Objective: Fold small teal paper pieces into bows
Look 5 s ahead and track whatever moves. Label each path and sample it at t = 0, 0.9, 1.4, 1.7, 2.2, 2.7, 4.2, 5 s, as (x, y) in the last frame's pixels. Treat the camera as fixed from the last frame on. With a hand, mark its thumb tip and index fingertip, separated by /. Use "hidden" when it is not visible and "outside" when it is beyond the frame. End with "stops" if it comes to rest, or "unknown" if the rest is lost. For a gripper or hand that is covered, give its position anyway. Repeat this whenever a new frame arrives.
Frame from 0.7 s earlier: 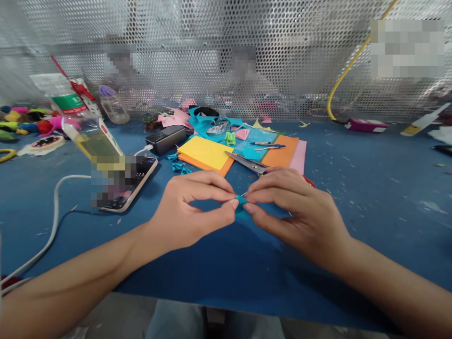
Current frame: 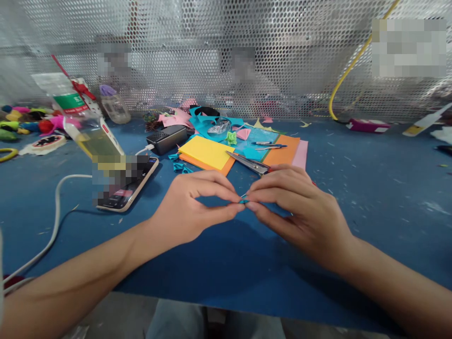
small teal paper bow: (244, 201) (240, 208) (240, 200) (244, 199) (242, 201) (240, 202) (184, 164) (185, 168)
left hand: (243, 206)/(244, 207) (243, 212)/(237, 208) (247, 210)/(231, 201) (245, 211)/(243, 209) (243, 208)/(242, 197) (242, 205)/(239, 205) (183, 161)/(190, 157) (214, 182)/(220, 178)
right hand: (250, 203)/(250, 206) (247, 206)/(246, 211) (248, 202)/(248, 209) (250, 200)/(251, 207) (248, 200)/(248, 207) (249, 202)/(250, 205) (258, 175)/(255, 169) (259, 159)/(260, 152)

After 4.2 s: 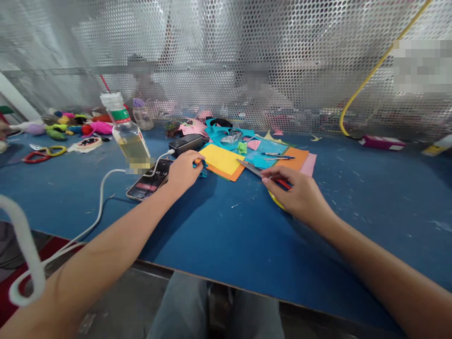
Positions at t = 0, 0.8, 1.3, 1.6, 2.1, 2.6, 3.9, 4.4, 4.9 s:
curved teal paper piece: (256, 159) (262, 159) (244, 157) (237, 180) (241, 187) (242, 192) (246, 191) (246, 199) (244, 229)
left hand: (200, 163)/(206, 161) (226, 183)/(231, 180) (225, 175)/(228, 171) (240, 186)/(241, 185) (245, 186)/(244, 187) (252, 194)/(249, 197) (251, 196)/(251, 197) (244, 200)/(250, 203) (241, 242)/(245, 243)
right hand: (264, 179)/(262, 174) (267, 167)/(268, 160) (253, 160)/(251, 160) (250, 183)/(244, 182) (271, 178)/(275, 178) (253, 201)/(252, 204) (257, 198)/(258, 209) (261, 207)/(251, 205) (278, 188)/(282, 186)

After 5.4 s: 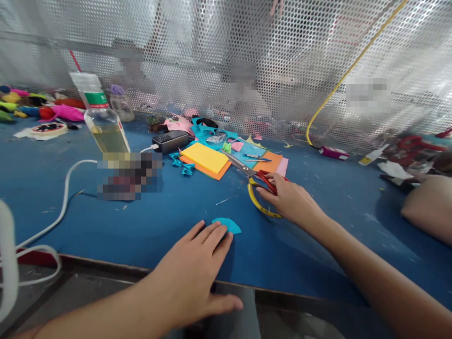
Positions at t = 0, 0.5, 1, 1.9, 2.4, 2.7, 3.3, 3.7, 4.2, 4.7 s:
scissors with red and yellow handles: (250, 174) (234, 188) (224, 189) (245, 183) (243, 154) (244, 164) (226, 180) (188, 196) (182, 194) (182, 183)
left hand: (244, 303)/(235, 236) (241, 270)/(235, 236) (238, 279)/(234, 240) (252, 285)/(241, 233) (257, 287)/(244, 236) (246, 248)/(252, 230) (261, 275)/(251, 238) (257, 268)/(252, 243) (255, 271)/(251, 239) (281, 303)/(251, 240)
right hand: (259, 187)/(265, 179) (243, 206)/(252, 191) (234, 207)/(243, 190) (253, 201)/(261, 188) (245, 176)/(252, 162) (247, 185)/(253, 172) (235, 187)/(239, 178) (197, 192)/(212, 195) (191, 187)/(204, 187) (195, 176)/(204, 179)

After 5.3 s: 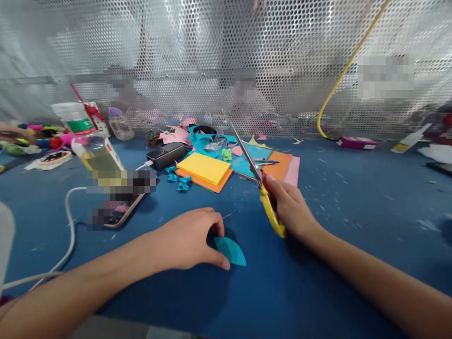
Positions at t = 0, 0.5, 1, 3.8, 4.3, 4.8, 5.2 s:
curved teal paper piece: (231, 251) (231, 227) (226, 194) (202, 177) (199, 189) (223, 210) (230, 224)
scissors with red and yellow handles: (260, 179) (252, 175) (259, 177) hidden (240, 207) (236, 208) (236, 208)
left hand: (234, 266)/(222, 238) (228, 230)/(231, 223) (211, 188)/(220, 193) (197, 183)/(194, 154) (202, 186)/(203, 185) (223, 207)/(221, 204) (231, 227)/(238, 218)
right hand: (265, 175)/(267, 198) (251, 197)/(249, 190) (291, 196)/(248, 208) unknown

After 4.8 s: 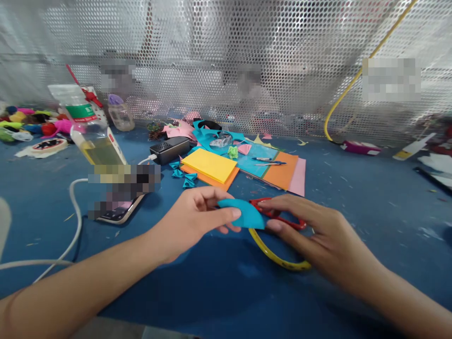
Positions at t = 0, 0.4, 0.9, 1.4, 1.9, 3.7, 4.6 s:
curved teal paper piece: (242, 214) (247, 228) (250, 240) (248, 244) (252, 254) (249, 234) (234, 266)
left hand: (243, 211)/(239, 207) (251, 232)/(257, 223) (251, 233)/(256, 233) (255, 249)/(253, 242) (253, 256)/(251, 262) (249, 250)/(246, 234) (242, 248)/(239, 252)
right hand: (265, 221)/(258, 212) (263, 233)/(264, 240) (263, 241)/(259, 246) (262, 244)/(257, 255) (253, 258)/(251, 262) unknown

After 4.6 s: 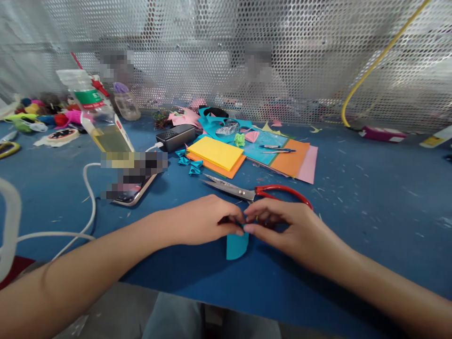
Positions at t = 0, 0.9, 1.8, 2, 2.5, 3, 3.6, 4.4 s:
curved teal paper piece: (237, 245) (245, 214) (250, 218) (249, 220) (237, 243) stops
left hand: (245, 229)/(242, 232) (246, 216)/(247, 215) (248, 202)/(246, 205) (251, 207)/(249, 207) (236, 230)/(238, 231) (237, 234)/(235, 236) (233, 230)/(231, 242) (231, 231)/(228, 241)
right hand: (249, 222)/(246, 217) (270, 220)/(256, 218) (262, 221)/(252, 215) (256, 216)/(253, 208) (250, 232)/(242, 232) (250, 229)/(241, 228) (250, 231)/(242, 233) (253, 232)/(240, 230)

